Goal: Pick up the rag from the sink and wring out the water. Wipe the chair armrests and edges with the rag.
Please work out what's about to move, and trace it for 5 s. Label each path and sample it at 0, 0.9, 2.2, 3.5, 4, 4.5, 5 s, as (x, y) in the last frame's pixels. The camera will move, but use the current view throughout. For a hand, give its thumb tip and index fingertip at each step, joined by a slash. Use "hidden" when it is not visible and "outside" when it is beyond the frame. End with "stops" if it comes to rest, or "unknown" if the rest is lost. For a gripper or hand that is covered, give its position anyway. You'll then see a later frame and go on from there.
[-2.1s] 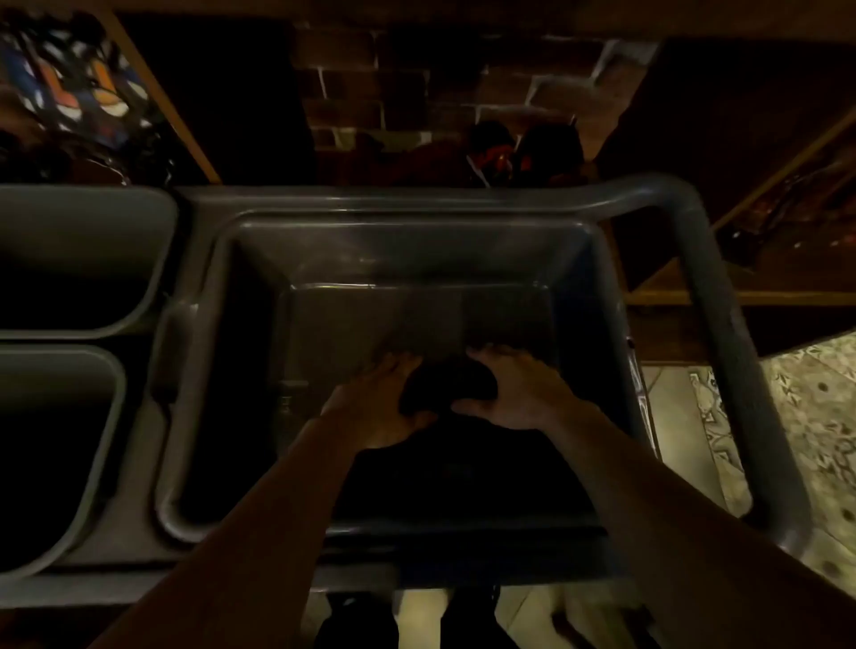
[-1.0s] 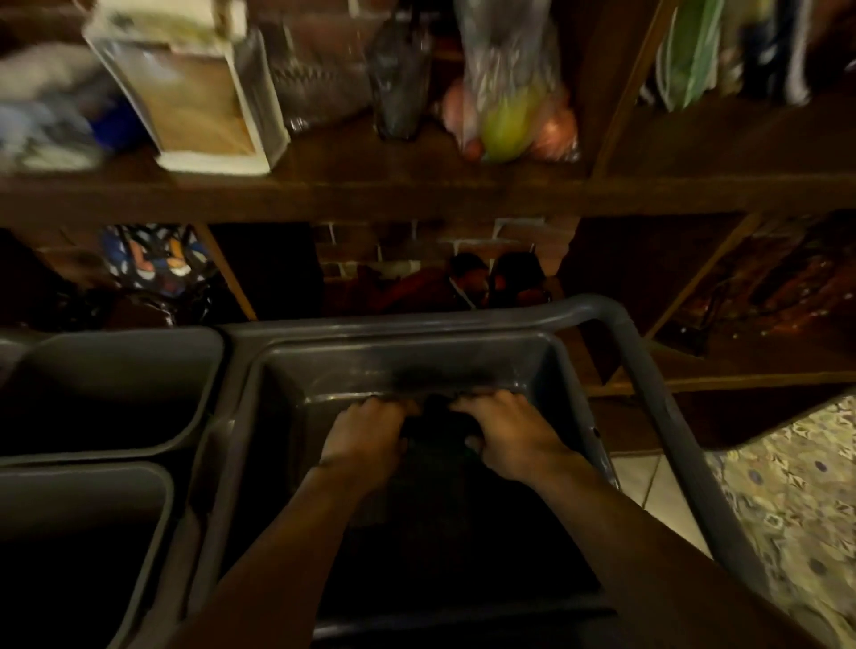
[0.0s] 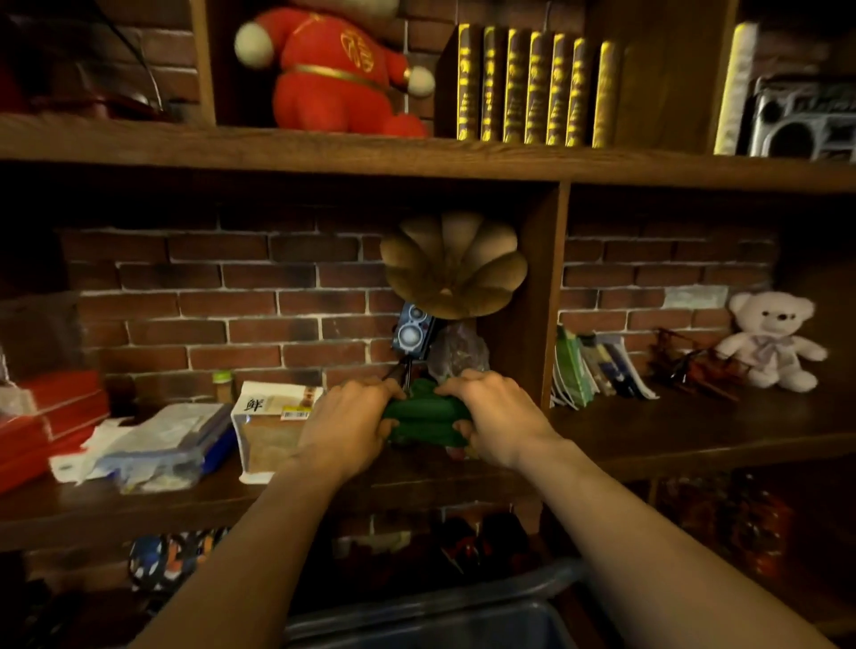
green rag: (428, 415) (712, 411) hidden outside outside outside outside
left hand: (396, 418)/(405, 394) (665, 408)/(682, 377) outside outside outside outside outside
right hand: (459, 421)/(436, 385) (768, 435)/(732, 373) unknown

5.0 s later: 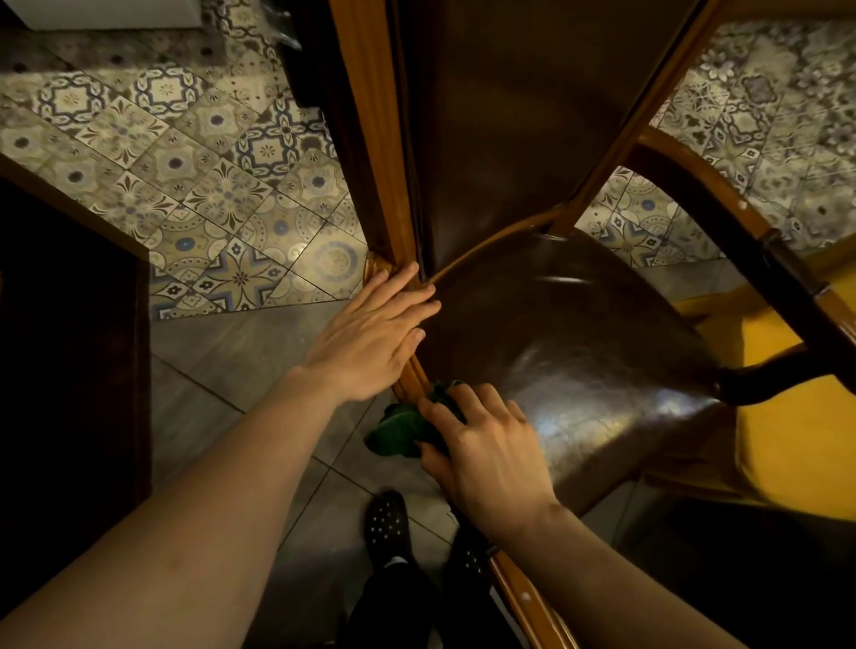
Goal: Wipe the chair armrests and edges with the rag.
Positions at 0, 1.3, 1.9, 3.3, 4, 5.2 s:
green rag: (408, 427) (501, 607) outside outside outside (783, 219)
left hand: (421, 327)/(438, 297) (516, 508)/(527, 462) (564, 495)/(574, 449) outside outside (778, 235)/(770, 202)
right hand: (423, 450)/(428, 407) (517, 629)/(520, 574) outside outside outside (793, 229)/(795, 217)

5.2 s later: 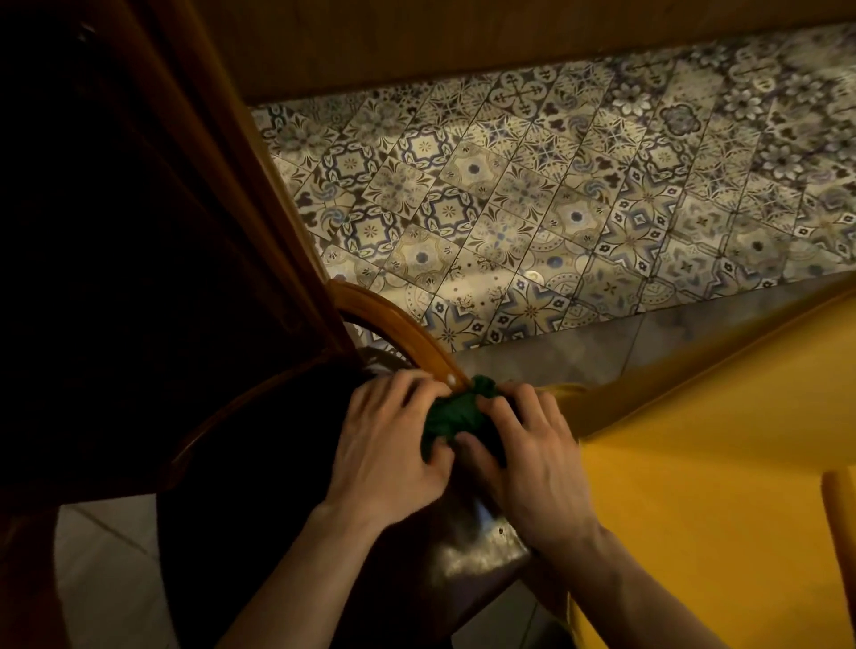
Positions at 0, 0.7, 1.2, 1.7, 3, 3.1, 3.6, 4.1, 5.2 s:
green rag: (459, 416) (443, 401) (431, 362) (478, 325) (568, 513) (569, 521) (600, 563) (665, 627) hidden
left hand: (444, 442)/(448, 392) (425, 310)/(436, 283) (418, 306)/(429, 273) (420, 313)/(422, 271) (561, 482)/(569, 436) (559, 479)/(570, 434) (556, 478)/(566, 432) (576, 496)/(568, 430) unknown
right hand: (461, 435)/(484, 405) (463, 403)/(474, 378) (437, 367)/(455, 351) (491, 327)/(515, 315) (571, 569)/(570, 512) (576, 580)/(576, 520) (607, 625)/(622, 569) outside/(693, 614) unknown

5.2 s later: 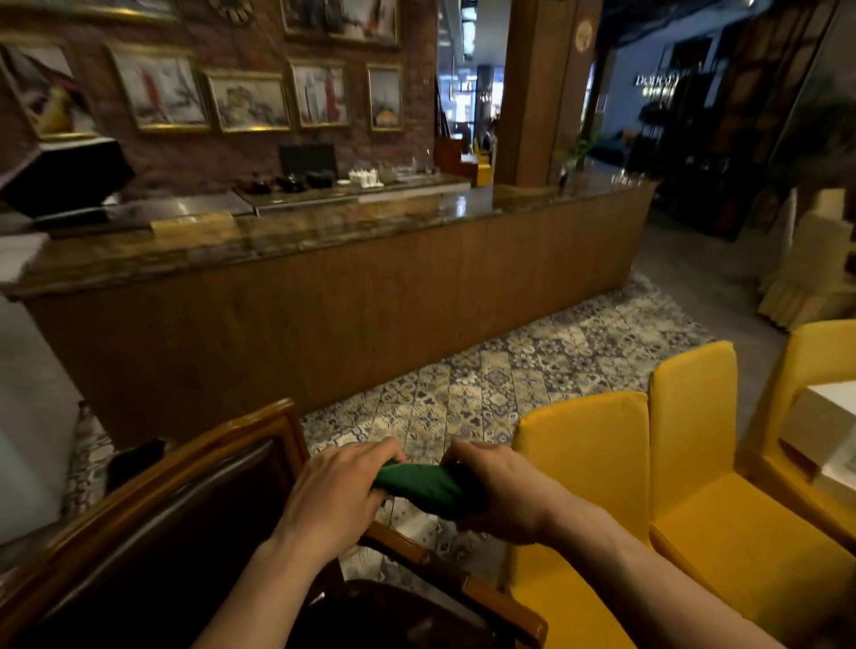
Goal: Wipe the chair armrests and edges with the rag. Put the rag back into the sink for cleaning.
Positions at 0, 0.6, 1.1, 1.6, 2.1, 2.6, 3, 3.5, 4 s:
green rag: (431, 487) (358, 479) (246, 412) outside hidden hidden hidden hidden hidden
left hand: (391, 487)/(400, 471) (285, 479)/(295, 464) (162, 423)/(168, 401) outside unknown
right hand: (458, 519)/(444, 464) (397, 469)/(375, 423) (296, 391)/(275, 353) outside unknown

